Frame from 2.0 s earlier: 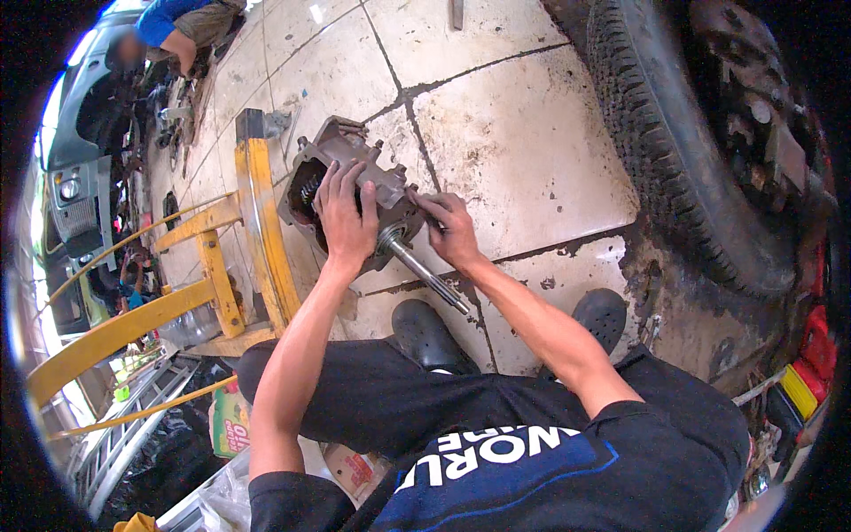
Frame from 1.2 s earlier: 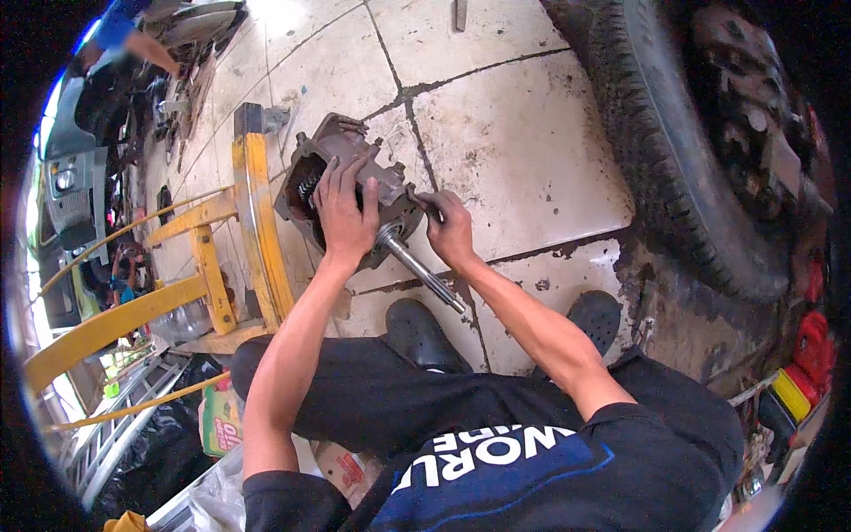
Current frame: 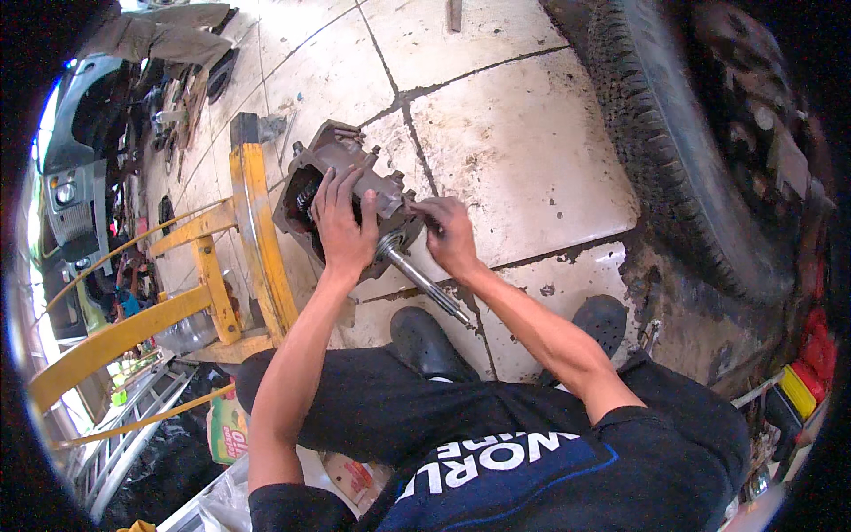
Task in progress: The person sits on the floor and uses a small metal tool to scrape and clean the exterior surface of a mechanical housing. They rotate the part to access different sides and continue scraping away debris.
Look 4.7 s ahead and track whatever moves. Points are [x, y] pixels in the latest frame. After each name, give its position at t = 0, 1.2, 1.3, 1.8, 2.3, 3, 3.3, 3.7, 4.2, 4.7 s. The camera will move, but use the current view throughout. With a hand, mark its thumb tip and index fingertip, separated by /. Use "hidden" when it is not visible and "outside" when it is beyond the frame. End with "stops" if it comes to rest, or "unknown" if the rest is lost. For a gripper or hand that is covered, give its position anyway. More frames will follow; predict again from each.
small flat metal scraper: [428, 221] [425, 214] [439, 217] [439, 216] [437, 216] [437, 215] [438, 213] [443, 215] [432, 199] [446, 213]
right hand: [427, 227]/[416, 205] [425, 214]/[414, 202] [433, 214]/[421, 201] [437, 213]/[426, 201] [434, 212]/[428, 201] [435, 214]/[424, 203] [433, 210]/[427, 200] [439, 212]/[431, 202] [425, 201]/[420, 173] [456, 230]/[442, 205]

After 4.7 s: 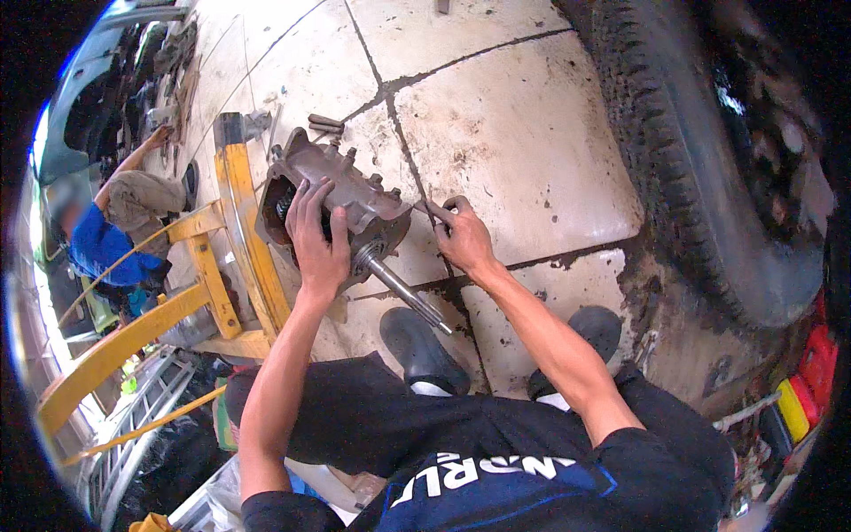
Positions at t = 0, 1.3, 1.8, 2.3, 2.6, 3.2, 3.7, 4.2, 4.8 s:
metal gearbox housing with shaft: [332, 206] [325, 202] [326, 213] [337, 205] [331, 196] [322, 196] [331, 187] [358, 192] [373, 179]
small flat metal scraper: [432, 213] [440, 199] [442, 296] [453, 129] [434, 125] [408, 184] [421, 173] [456, 190] [470, 123]
left hand: [339, 207]/[327, 184] [349, 198]/[312, 171] [282, 167]/[269, 151] [284, 195]/[274, 187] [275, 193]/[266, 191] [311, 185]/[256, 187] [352, 180]/[266, 178] [374, 196]/[282, 171] [297, 216]/[317, 221]
right hand: [443, 230]/[428, 204] [448, 210]/[445, 183] [418, 296]/[434, 272] [462, 164]/[463, 137] [445, 142]/[464, 128] [401, 203]/[423, 197] [405, 184]/[413, 190] [438, 193]/[441, 182] [451, 125]/[443, 131]

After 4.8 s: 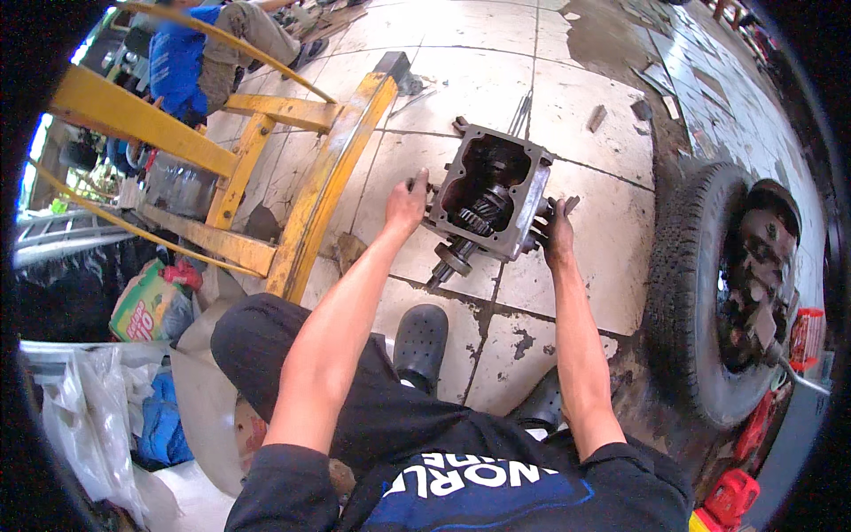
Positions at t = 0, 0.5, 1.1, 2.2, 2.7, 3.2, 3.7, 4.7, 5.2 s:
metal gearbox housing with shaft: [489, 193] [490, 192] [474, 189] [420, 187] [432, 186] [432, 192] [430, 192] [421, 186] [416, 185]
small flat metal scraper: [569, 206] [559, 216] [554, 195] [463, 168] [519, 214] [466, 206] [475, 211] [449, 135] [441, 148]
left hand: [427, 169]/[421, 188] [426, 187]/[416, 205] [402, 188]/[400, 211] [379, 156]/[394, 175] [426, 152]/[386, 123] [451, 175]/[454, 140] [455, 175]/[461, 141] [473, 192]/[435, 129] [463, 191]/[432, 141]
right hand: [562, 199]/[543, 200] [552, 207]/[534, 200] [536, 190]/[531, 186] [456, 169]/[464, 169] [519, 209]/[520, 204] [464, 222]/[463, 198] [477, 236]/[464, 204] [445, 137]/[441, 129] [437, 152]/[430, 146]

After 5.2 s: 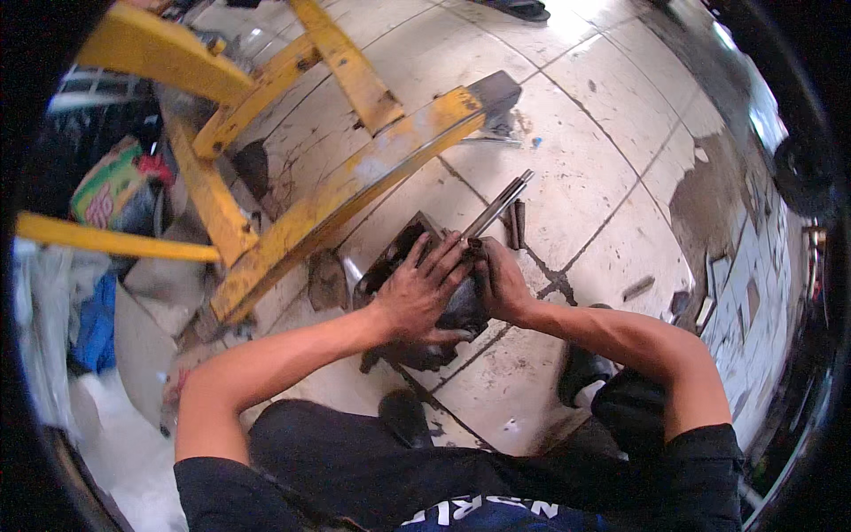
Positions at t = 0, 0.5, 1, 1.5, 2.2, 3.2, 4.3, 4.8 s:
metal gearbox housing with shaft: [425, 293] [431, 302] [435, 308] [448, 321] [448, 328] [447, 332] [436, 343] [437, 343]
small flat metal scraper: [479, 259] [475, 237] [472, 263] [479, 281] [492, 292] [476, 312] [478, 339] [478, 339]
left hand: [466, 336]/[474, 260] [404, 306]/[377, 287] [392, 307]/[377, 313] [470, 348]/[400, 320] [475, 363]/[387, 344] [475, 347]/[389, 350] [430, 336]/[385, 323] [434, 338]/[388, 322]
right hand: [472, 264]/[469, 246] [474, 248]/[469, 238] [473, 270]/[476, 250] [468, 306]/[456, 283] [490, 290]/[484, 288] [473, 317]/[471, 306] [481, 335]/[458, 329] [491, 342]/[458, 328]

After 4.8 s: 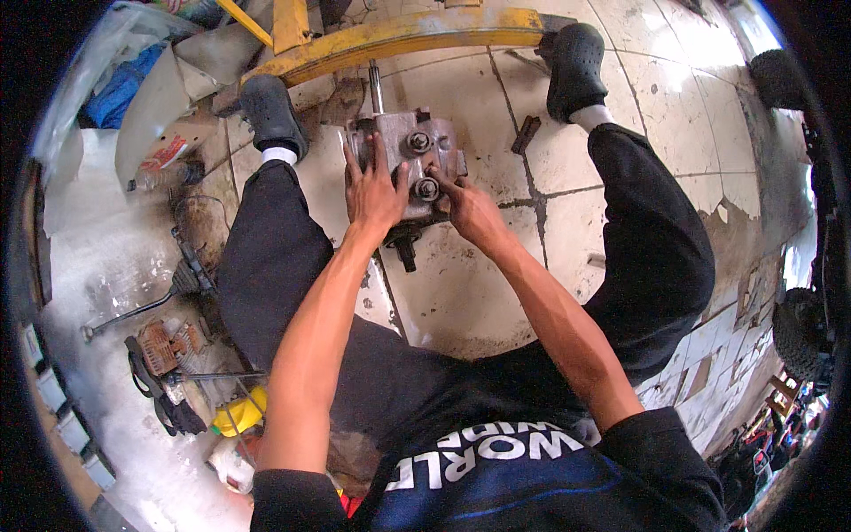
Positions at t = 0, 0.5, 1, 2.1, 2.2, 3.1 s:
right hand: [451, 200]/[429, 168] [442, 196]/[427, 158] [443, 199]/[427, 167] [438, 209]/[428, 175] [431, 204]/[424, 165] [441, 208]/[430, 172]

